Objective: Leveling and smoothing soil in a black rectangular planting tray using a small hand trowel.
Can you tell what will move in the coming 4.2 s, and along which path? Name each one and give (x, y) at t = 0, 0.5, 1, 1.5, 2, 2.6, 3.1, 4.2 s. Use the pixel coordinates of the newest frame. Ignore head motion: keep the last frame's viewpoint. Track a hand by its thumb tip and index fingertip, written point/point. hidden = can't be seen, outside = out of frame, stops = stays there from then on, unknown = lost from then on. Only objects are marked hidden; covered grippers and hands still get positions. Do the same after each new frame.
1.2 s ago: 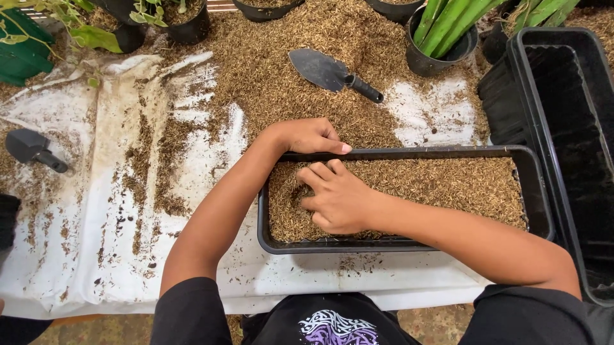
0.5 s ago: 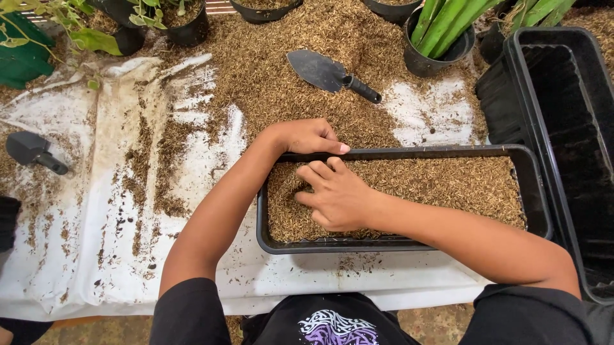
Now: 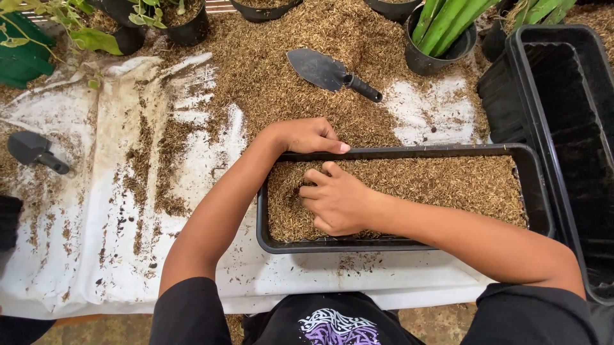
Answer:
right hand: (320, 212)/(319, 207) (319, 211)/(321, 203) (316, 211)/(314, 205) (316, 214)/(313, 206) (316, 213)/(315, 204) (301, 217)/(307, 205) (312, 203)/(309, 199) outside

